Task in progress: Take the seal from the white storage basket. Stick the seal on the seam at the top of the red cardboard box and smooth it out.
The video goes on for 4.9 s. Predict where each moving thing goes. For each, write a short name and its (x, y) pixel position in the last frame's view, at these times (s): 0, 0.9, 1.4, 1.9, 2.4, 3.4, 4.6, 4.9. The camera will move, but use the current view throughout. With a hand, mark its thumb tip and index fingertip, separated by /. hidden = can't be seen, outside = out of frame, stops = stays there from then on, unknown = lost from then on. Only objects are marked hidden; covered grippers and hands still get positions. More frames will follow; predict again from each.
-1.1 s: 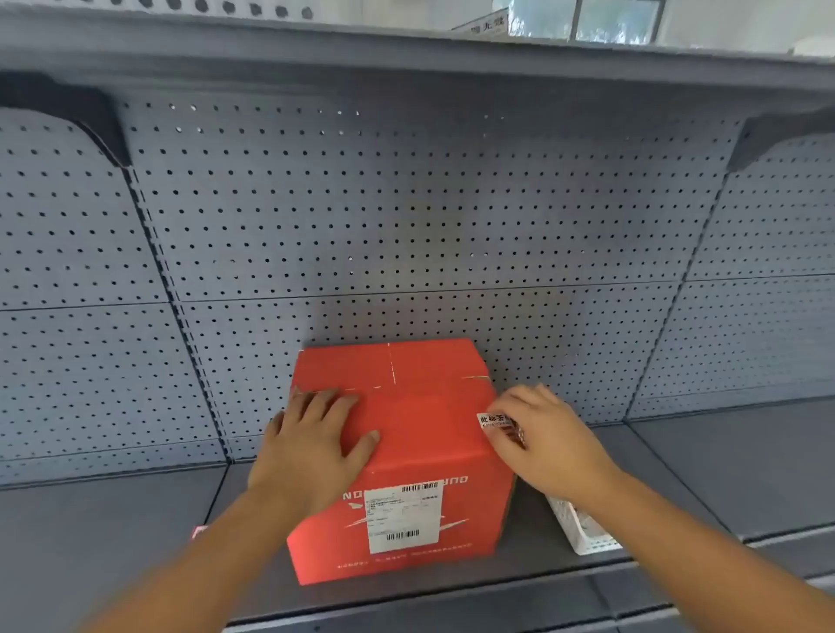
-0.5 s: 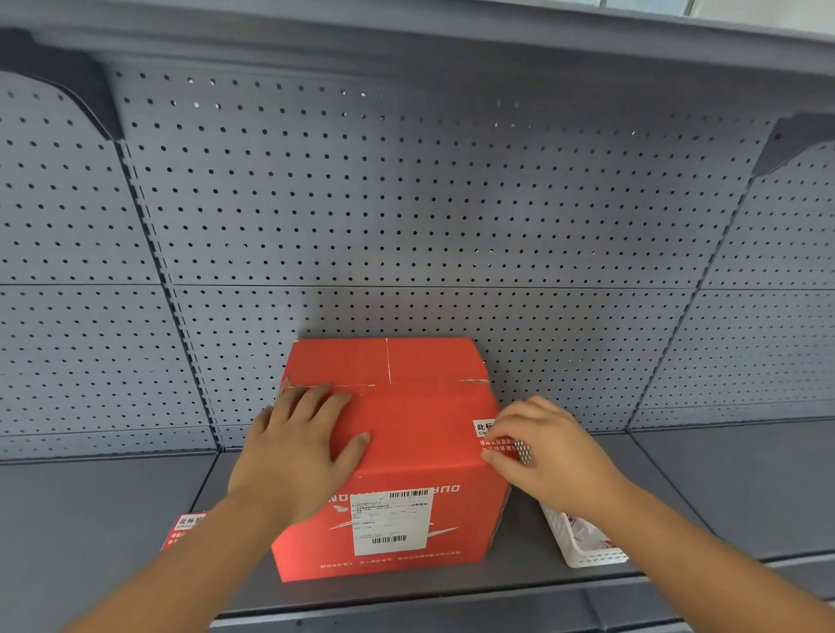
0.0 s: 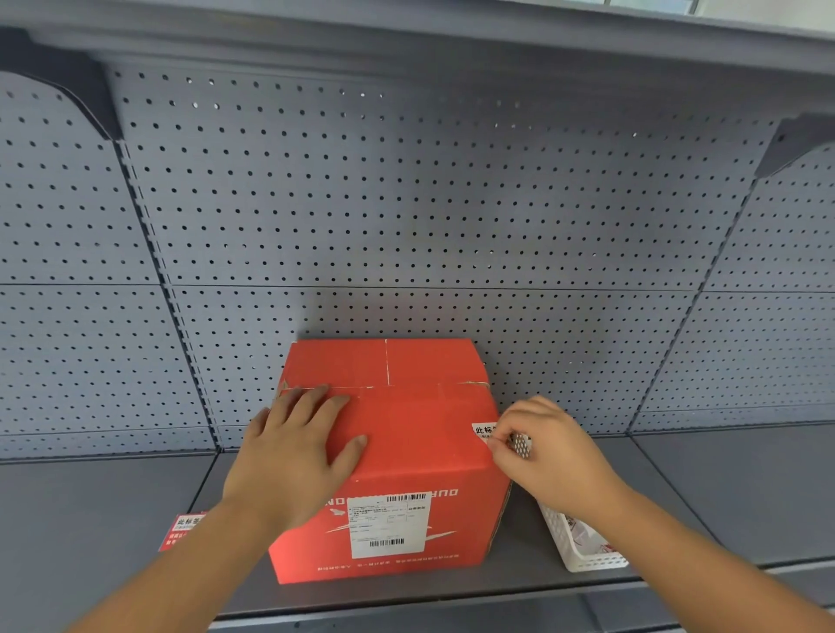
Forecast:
red and white seal sticker: (497, 436) (523, 429) (536, 439) (573, 417) (462, 379) (395, 353) (386, 376) (387, 379)
left hand: (360, 435)/(346, 396) (361, 436)/(345, 399) (361, 437)/(346, 399) (361, 439)/(347, 406) (431, 384)/(435, 401) (368, 348)/(377, 361) (360, 372)/(344, 392) (363, 376)/(346, 392)
right hand: (492, 443)/(499, 454) (547, 429)/(548, 445) (568, 437)/(565, 450) (583, 417)/(576, 430) (476, 388)/(483, 398) (418, 349)/(420, 357) (412, 367)/(420, 385) (411, 367)/(418, 383)

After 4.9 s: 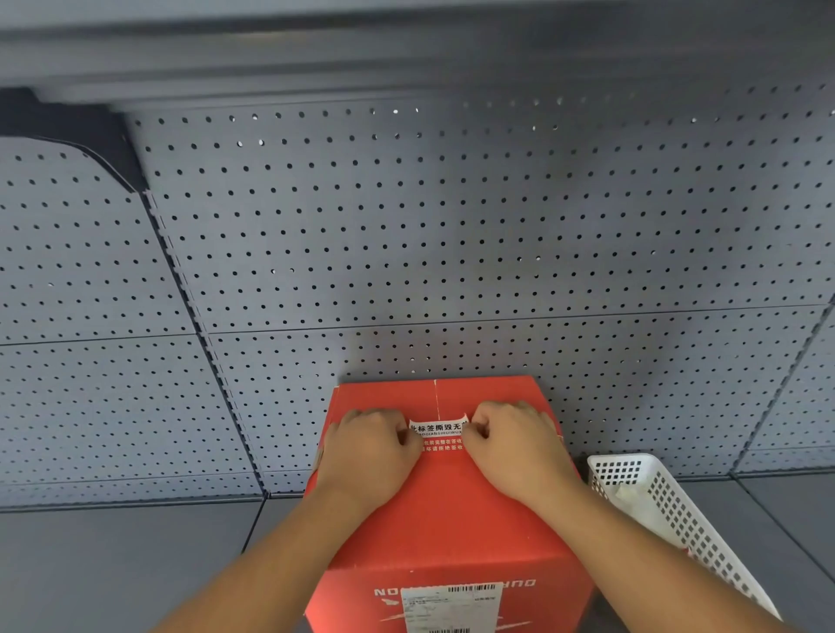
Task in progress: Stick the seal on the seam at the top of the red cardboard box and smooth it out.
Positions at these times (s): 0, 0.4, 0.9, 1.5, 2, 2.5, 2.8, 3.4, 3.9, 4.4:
left hand: (411, 432)/(393, 453) (412, 436)/(393, 448) (408, 442)/(442, 434) (400, 439)/(412, 445) (411, 470)/(440, 432) (392, 463)/(411, 452) (410, 478)/(434, 460) (407, 474)/(430, 430) (405, 461)/(416, 419) (397, 464)/(397, 439)
right hand: (467, 420)/(476, 438) (468, 423)/(475, 423) (455, 439)/(447, 437) (465, 447)/(469, 428) (454, 461)/(443, 443) (476, 446)/(483, 458) (457, 464)/(448, 456) (458, 458)/(451, 430) (466, 446)/(464, 422) (470, 448)/(472, 425)

